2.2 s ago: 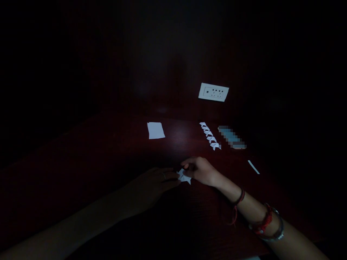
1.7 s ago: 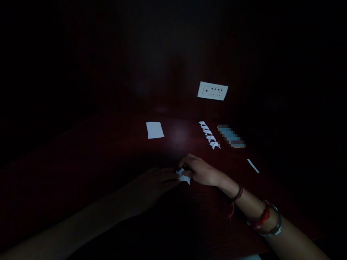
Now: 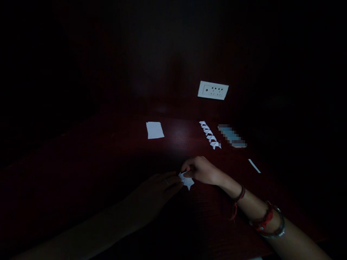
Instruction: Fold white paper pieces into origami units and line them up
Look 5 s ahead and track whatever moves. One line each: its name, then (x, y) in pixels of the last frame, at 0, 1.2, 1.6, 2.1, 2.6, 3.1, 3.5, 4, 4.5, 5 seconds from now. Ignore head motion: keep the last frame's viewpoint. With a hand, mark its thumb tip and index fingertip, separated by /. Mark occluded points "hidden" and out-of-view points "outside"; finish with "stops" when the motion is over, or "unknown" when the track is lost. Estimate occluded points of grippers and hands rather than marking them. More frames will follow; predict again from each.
white folded origami unit: (187, 181) (186, 183) (185, 182) (186, 183) (185, 180) (180, 184) (195, 152) (195, 169) (195, 168) (211, 150)
left hand: (168, 194)/(185, 186) (169, 196)/(186, 185) (169, 194)/(188, 185) (170, 194)/(188, 184) (170, 195)/(187, 184) (164, 182)/(176, 175) (146, 151)/(151, 149) (153, 156)/(164, 146) (159, 153)/(170, 146) (186, 147)/(193, 143)
right hand: (185, 176)/(181, 173) (191, 181)/(181, 185) (194, 186)/(184, 187) (194, 185)/(187, 187) (201, 181)/(196, 185) (188, 189)/(180, 173) (194, 162)/(196, 155) (209, 166)/(192, 159) (202, 176)/(196, 159) (214, 156)/(211, 148)

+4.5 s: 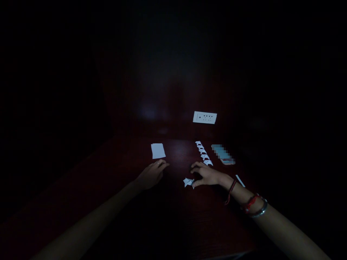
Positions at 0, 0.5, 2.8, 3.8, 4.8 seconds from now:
white folded origami unit: (189, 183) (200, 168) hidden (204, 143) (204, 143)
white paper sheet with faint writing: (158, 151) (158, 151) (158, 151) (156, 151) (173, 169)
left hand: (162, 171)/(171, 165) (183, 166)/(188, 162) unknown
right hand: (193, 188)/(190, 175) (203, 173)/(201, 167) unknown

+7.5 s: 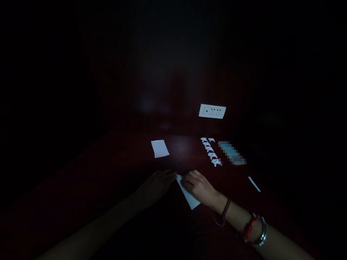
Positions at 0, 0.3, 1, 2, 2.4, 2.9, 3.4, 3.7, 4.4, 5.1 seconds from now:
white paper sheet with faint writing: (189, 192) (189, 193) (189, 194) (189, 193) (189, 193) (189, 193) (191, 195) (191, 194) (189, 193) (187, 183)
left hand: (167, 184)/(178, 177) (167, 184)/(178, 178) (168, 184)/(178, 179) (166, 188)/(177, 180) (164, 189)/(178, 181) (165, 189)/(178, 181) (164, 191)/(178, 182) (165, 191)/(179, 182) (163, 189)/(177, 181) (171, 192)/(184, 187)
right hand: (185, 185)/(183, 185) (184, 186)/(183, 187) (184, 186)/(182, 187) (186, 186)/(181, 188) (186, 187)/(181, 188) (187, 187)/(182, 188) (185, 183)/(176, 180) (185, 182)/(176, 180) (199, 183)/(193, 184) (197, 183)/(195, 170)

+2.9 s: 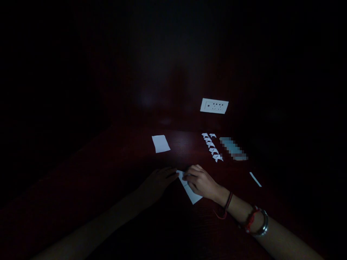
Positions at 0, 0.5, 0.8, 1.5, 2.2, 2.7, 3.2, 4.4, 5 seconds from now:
white paper sheet with faint writing: (190, 187) (192, 189) (192, 188) (190, 187) (188, 178) (190, 180) (191, 181) (189, 186) (188, 186)
left hand: (166, 183)/(179, 176) (165, 185)/(179, 177) (166, 185)/(180, 176) (165, 183)/(178, 176) (172, 186)/(185, 181) (173, 190)/(185, 190) (173, 191)/(186, 187) stops
right hand: (188, 181)/(183, 182) (186, 177)/(177, 174) (186, 177)/(177, 174) (200, 178)/(194, 179) (198, 178)/(196, 165) (197, 178)/(193, 165) (197, 176)/(195, 159) (203, 188)/(194, 192) (203, 192)/(195, 193)

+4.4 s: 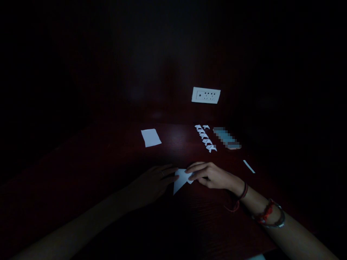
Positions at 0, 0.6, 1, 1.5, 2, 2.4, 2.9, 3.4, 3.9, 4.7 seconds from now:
white paper sheet with faint writing: (183, 178) (182, 178) (184, 178) (184, 178) (184, 178) (185, 177) (183, 182) (183, 184) (177, 174) (183, 187)
left hand: (164, 184)/(179, 178) (165, 184)/(179, 177) (166, 185)/(181, 177) (168, 185)/(181, 177) (164, 185)/(180, 177) (167, 183)/(181, 175) (175, 172)/(176, 173) (176, 174)/(181, 174) (166, 173)/(171, 172) (175, 186)/(182, 178)
right hand: (198, 178)/(189, 183) (198, 182)/(190, 184) (193, 176)/(183, 172) (191, 175)/(186, 174) (204, 174)/(200, 174) (194, 175)/(188, 164) (190, 174)/(188, 173) (184, 177)/(181, 177) (200, 163)/(199, 166) (191, 182)/(184, 176)

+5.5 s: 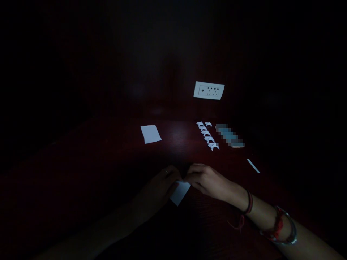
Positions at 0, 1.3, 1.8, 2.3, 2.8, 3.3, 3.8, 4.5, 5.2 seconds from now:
right hand: (191, 182)/(186, 187) (195, 191)/(192, 192) (194, 195)/(195, 191) (196, 197)/(199, 193) (195, 191)/(191, 187) (192, 189)/(182, 186) (195, 191)/(192, 191) (202, 183)/(197, 183) (194, 187)/(187, 189)

